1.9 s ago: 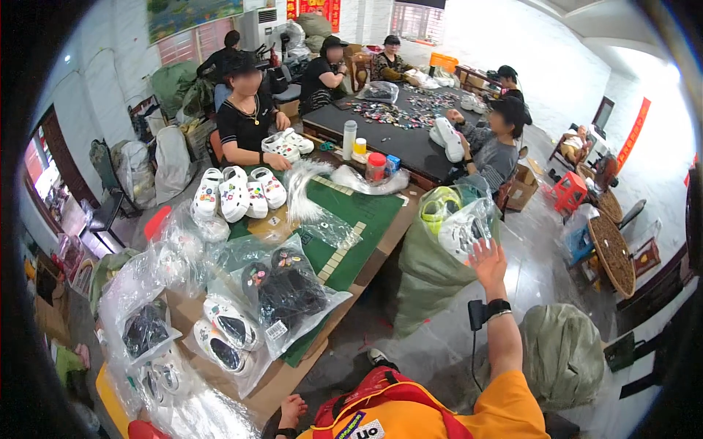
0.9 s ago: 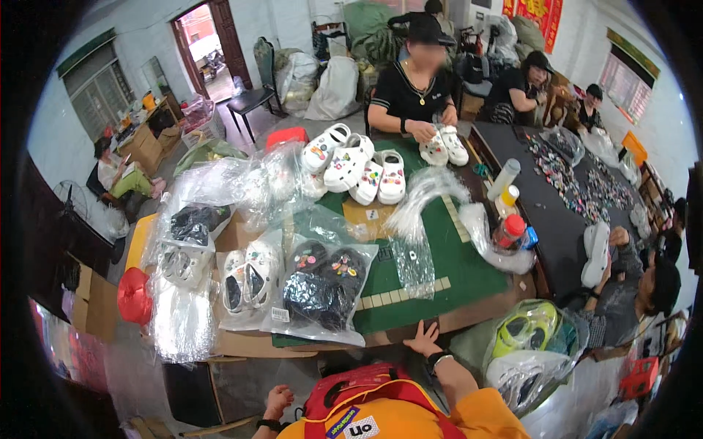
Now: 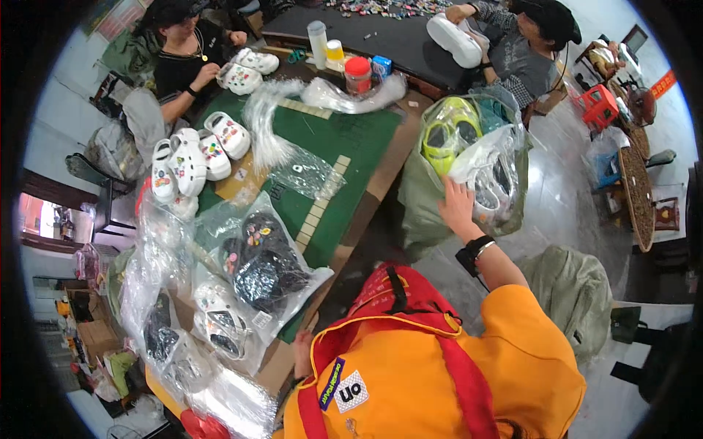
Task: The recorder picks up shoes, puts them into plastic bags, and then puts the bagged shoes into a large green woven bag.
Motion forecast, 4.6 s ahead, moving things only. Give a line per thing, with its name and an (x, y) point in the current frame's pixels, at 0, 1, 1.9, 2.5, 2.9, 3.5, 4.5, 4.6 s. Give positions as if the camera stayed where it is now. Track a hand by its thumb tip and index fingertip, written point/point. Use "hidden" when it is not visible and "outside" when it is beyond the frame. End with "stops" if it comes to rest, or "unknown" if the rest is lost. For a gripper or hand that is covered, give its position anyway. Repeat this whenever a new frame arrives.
green woven sack filled with bagged shoes: (459, 178) (454, 186) (429, 190) (484, 192) (487, 185) (460, 167) (466, 153) (466, 153)
bundle of empty green woven sacks: hidden (107, 90) (107, 90) (107, 90) (107, 90) (107, 90) (263, 332) (261, 329)
left hand: (310, 335)/(309, 333) (428, 231)/(423, 228) (404, 260)/(400, 253) (471, 242)/(466, 235) (476, 247)/(475, 231) (445, 207)/(433, 209) (318, 418)/(310, 405) (315, 421)/(308, 409)
right hand: (443, 204)/(445, 177) (420, 256)/(421, 255) (502, 126)/(499, 127) (565, 123)/(555, 124) (565, 122)/(557, 123) (508, 127)/(505, 120) (252, 271)/(215, 220) (248, 261)/(217, 209)

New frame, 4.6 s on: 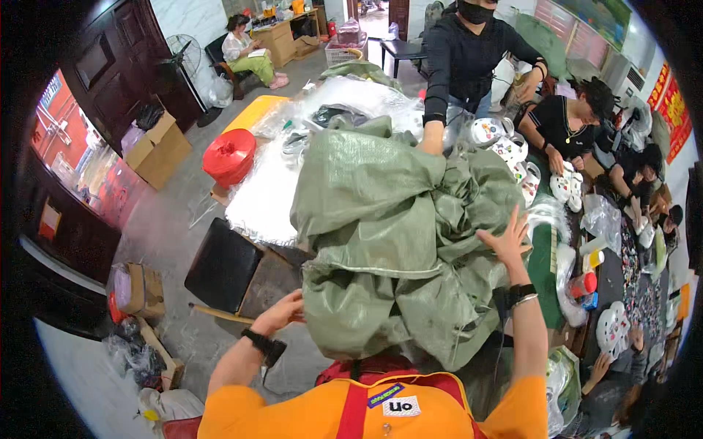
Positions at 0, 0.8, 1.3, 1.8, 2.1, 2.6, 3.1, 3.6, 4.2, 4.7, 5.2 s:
bundle of empty green woven sacks: (401, 244) (387, 199) (210, 286) (250, 364) (288, 331) (341, 269) (323, 309) (314, 278) stops
empty green woven sack: hidden hidden hidden hidden hidden hidden (312, 275) (247, 311) (240, 399) (203, 356) (209, 329)
left hand: (306, 298)/(306, 286) (395, 254)/(397, 245) (308, 318)/(318, 308) (274, 363)/(286, 356) (296, 350)/(304, 343) (341, 289)/(346, 290) (347, 276)/(356, 279) (230, 348)/(237, 343) (238, 399)/(241, 398) (184, 380)/(188, 374) (184, 381)/(181, 375)
right hand: (478, 235)/(516, 206) (356, 314)/(339, 300) (236, 416)/(207, 403) (255, 390)/(249, 368) (302, 346)/(301, 328) (355, 300)/(362, 280) (367, 290)/(377, 290) (348, 315)/(354, 308) (368, 326)/(371, 321) (315, 324)/(307, 302) (260, 296)/(262, 297)

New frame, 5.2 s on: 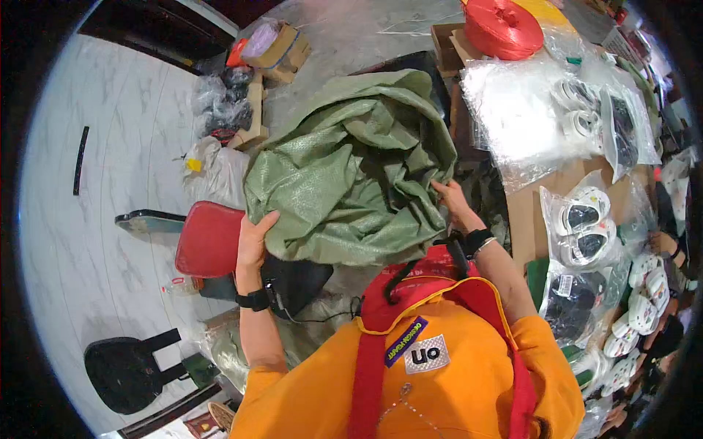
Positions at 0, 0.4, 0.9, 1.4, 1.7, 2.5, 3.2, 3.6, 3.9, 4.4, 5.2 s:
empty green woven sack: (351, 170) (362, 216) (393, 255) (391, 236) (397, 209) (495, 197) (487, 224) (444, 197) stops
empty green woven sack: hidden hidden hidden hidden (469, 258) (472, 301) (484, 327) (486, 318) (489, 318) (493, 305) hidden
left hand: (274, 215)/(273, 200) (318, 234)/(316, 227) (378, 269)/(379, 264) (366, 260)/(366, 254) (379, 241)/(381, 234) (495, 233)/(497, 217) (496, 253)/(504, 250) (408, 238)/(414, 233) (365, 228)/(370, 224) (342, 228)/(346, 224) (360, 191)/(365, 187)
right hand: (432, 181)/(430, 181) (407, 239)/(412, 232) (438, 241)/(442, 234) (479, 224)/(477, 221) (466, 294)/(464, 292) (467, 336)/(471, 335) (472, 368)/(478, 365) (485, 356)/(490, 351) (491, 354)/(495, 350) (472, 343)/(474, 342) (507, 331)/(516, 332)

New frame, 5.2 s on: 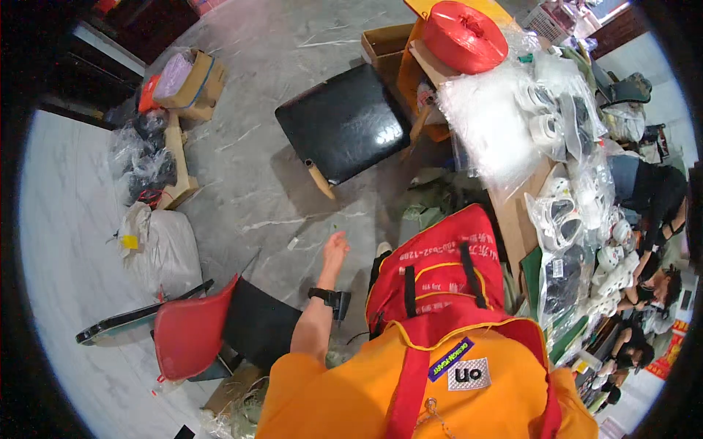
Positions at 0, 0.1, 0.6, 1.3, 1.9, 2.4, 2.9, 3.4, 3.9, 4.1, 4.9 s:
empty green woven sack: hidden hidden hidden (548, 330) (568, 345) (554, 367) (557, 346) (543, 320) (450, 286) (451, 297) (445, 229)
left hand: (345, 241)/(347, 234) (354, 241)/(356, 235) (347, 231)/(348, 226) (526, 316)/(543, 300) (585, 344)/(588, 338) (586, 325)/(587, 313) (624, 326)/(642, 315) (629, 226)/(659, 219) (305, 253)/(302, 243) (303, 332)/(300, 313) (433, 309)/(433, 294)
right hand: (515, 320)/(521, 317) (516, 329)/(523, 326) (524, 261)/(530, 257) (588, 313)/(592, 299) (561, 376)/(560, 357) (577, 379)/(577, 376) (596, 374)/(603, 366) (572, 351)/(587, 336) (513, 309)/(512, 306) (537, 269)/(534, 264) (478, 195)/(500, 192)

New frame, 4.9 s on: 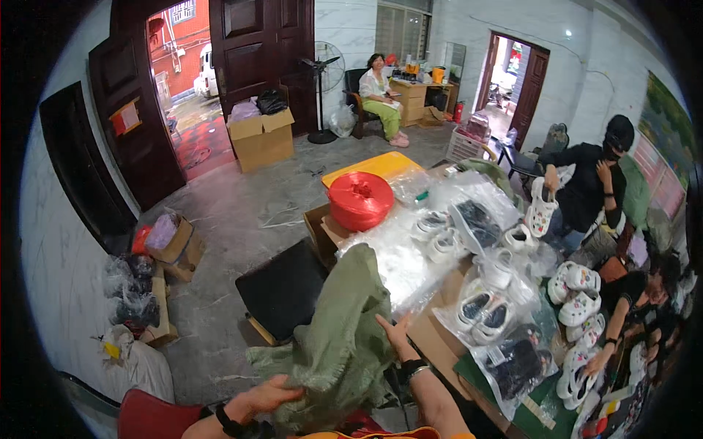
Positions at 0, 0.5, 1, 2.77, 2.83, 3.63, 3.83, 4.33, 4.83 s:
empty green woven sack: (335, 340) (313, 326) (287, 306) (298, 302) (297, 298) (313, 321) (316, 312) (322, 316) (356, 339)
left hand: (301, 380)/(309, 375) (267, 369)/(274, 364) (204, 298)/(205, 305) (250, 333)/(243, 322) (253, 328)/(246, 319) (275, 333)/(273, 326) (266, 314)/(266, 313) (309, 299)/(313, 291) (343, 306)/(347, 298)
right hand: (377, 316)/(409, 312) (370, 280)/(378, 267) (359, 232)/(366, 225) (350, 271)/(358, 273) (343, 267)/(353, 265) (361, 297)/(366, 300) (355, 300)/(355, 298) (326, 361)/(325, 357) (377, 352)/(366, 360)

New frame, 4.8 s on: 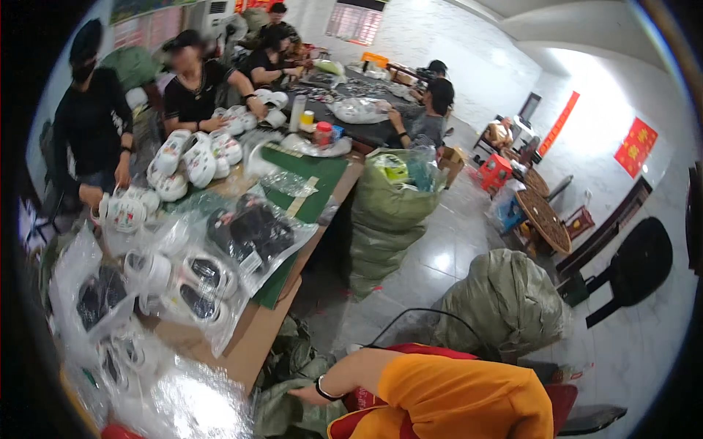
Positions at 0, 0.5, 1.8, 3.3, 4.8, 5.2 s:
empty green woven sack: (288, 412) outside outside outside outside outside
left hand: outside (308, 435)/(299, 430) (333, 415)/(316, 415) (209, 433)/(190, 433) (365, 413)/(361, 418) outside
right hand: (292, 388)/(303, 392) (375, 359)/(369, 360) (349, 303)/(350, 302) (259, 328)/(250, 332) (214, 374)/(221, 374) (254, 424)/(248, 426)

